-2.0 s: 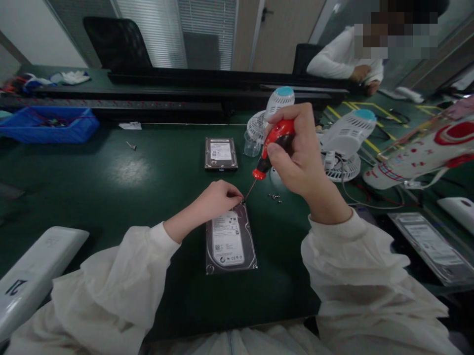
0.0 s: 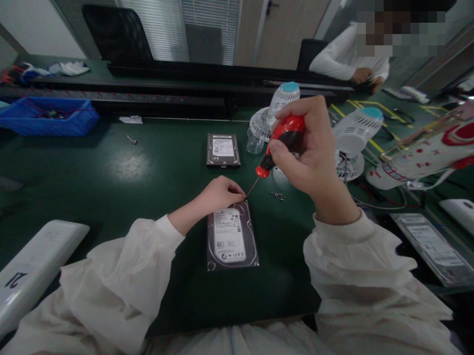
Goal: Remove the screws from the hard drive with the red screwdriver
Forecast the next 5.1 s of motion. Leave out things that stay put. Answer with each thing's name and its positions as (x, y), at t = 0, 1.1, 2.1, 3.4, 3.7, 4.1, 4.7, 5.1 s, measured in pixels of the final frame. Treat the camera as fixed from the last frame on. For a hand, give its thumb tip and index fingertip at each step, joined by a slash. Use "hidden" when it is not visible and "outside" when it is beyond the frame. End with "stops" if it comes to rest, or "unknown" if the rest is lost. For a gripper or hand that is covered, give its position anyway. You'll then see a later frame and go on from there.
right hand: (267, 145)/(273, 122) (267, 143)/(274, 128) (266, 144)/(273, 131) (272, 141)/(260, 105) (273, 142)/(260, 118) (271, 147)/(262, 120) (264, 146)/(266, 116) (260, 152)/(267, 115)

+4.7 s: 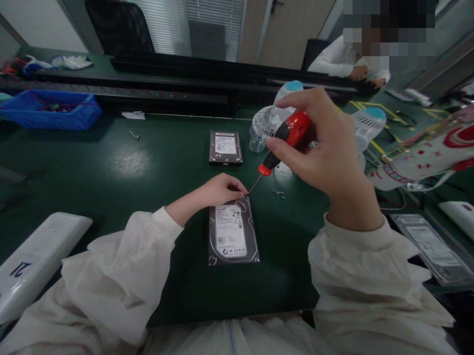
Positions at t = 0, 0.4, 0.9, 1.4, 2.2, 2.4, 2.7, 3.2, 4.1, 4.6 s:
left hand: (244, 195)/(247, 197) (243, 195)/(248, 196) (244, 195)/(248, 196) (267, 242)/(255, 243) (271, 266)/(277, 250) (267, 258)/(263, 228) (268, 259)/(261, 231) (265, 261)/(269, 248) (267, 267)/(268, 260) (268, 268)/(270, 259)
right hand: (268, 143)/(272, 112) (265, 148)/(272, 111) (270, 139)/(263, 110) (273, 144)/(266, 105) (278, 146)/(268, 109) (273, 144)/(272, 112) (272, 146)/(270, 106) (273, 141)/(270, 114) (283, 135)/(270, 117) (272, 151)/(270, 116)

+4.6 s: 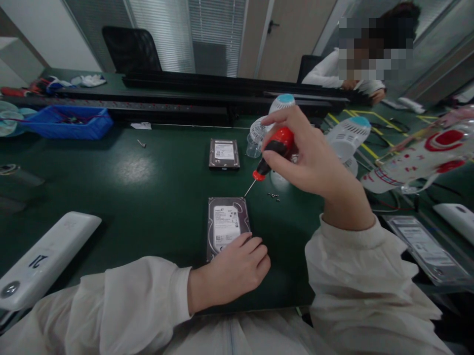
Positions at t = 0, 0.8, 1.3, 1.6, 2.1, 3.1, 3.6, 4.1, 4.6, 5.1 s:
right hand: (260, 155)/(257, 126) (260, 148)/(267, 126) (262, 156)/(265, 131) (256, 157)/(265, 130) (272, 152)/(264, 140) (259, 156)/(261, 131) (265, 160)/(261, 129) (265, 153)/(266, 128) (261, 152)/(273, 128) (260, 155)/(272, 134)

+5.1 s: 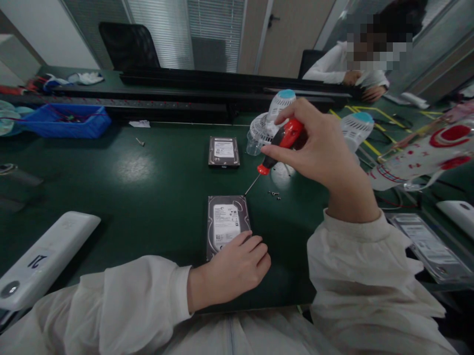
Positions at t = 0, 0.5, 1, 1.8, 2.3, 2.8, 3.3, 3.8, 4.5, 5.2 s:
red and black screwdriver: (273, 156) (269, 157) (268, 158) (266, 154) (265, 156) (270, 159) (260, 160) (267, 159) (270, 161) (271, 159)
right hand: (261, 151)/(274, 130) (257, 150)/(268, 122) (259, 145)/(263, 128) (263, 139)/(256, 121) (256, 139)/(258, 117) (260, 127)/(272, 130) (254, 138)/(255, 133) (266, 141)/(259, 128) (263, 151)/(263, 127) (264, 150)/(269, 124)

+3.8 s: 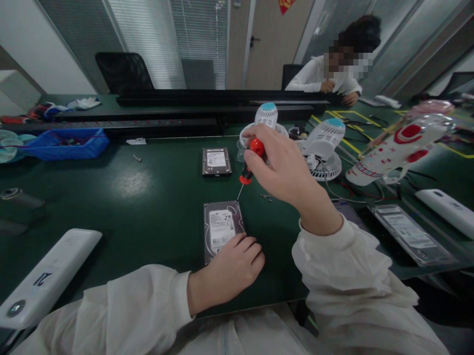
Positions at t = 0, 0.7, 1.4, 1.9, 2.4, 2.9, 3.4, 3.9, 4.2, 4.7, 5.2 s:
right hand: (246, 151)/(240, 141) (244, 160)/(244, 140) (245, 159)/(248, 137) (248, 166)/(245, 143) (253, 166)/(243, 134) (252, 167)/(244, 136) (255, 162)/(249, 135) (246, 160)/(243, 138) (242, 159)/(246, 138) (248, 155)/(246, 141) (240, 156)/(237, 145)

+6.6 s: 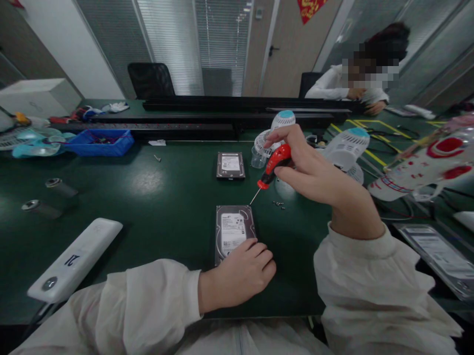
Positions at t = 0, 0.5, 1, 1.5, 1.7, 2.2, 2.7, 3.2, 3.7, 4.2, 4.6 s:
right hand: (273, 165)/(262, 145) (269, 171)/(258, 149) (264, 166)/(261, 150) (254, 168)/(260, 147) (269, 165)/(259, 148) (271, 165)/(259, 154) (266, 164)/(262, 147) (260, 162)/(266, 150) (263, 161)/(264, 149) (264, 165)/(266, 144) (256, 167)/(262, 152)

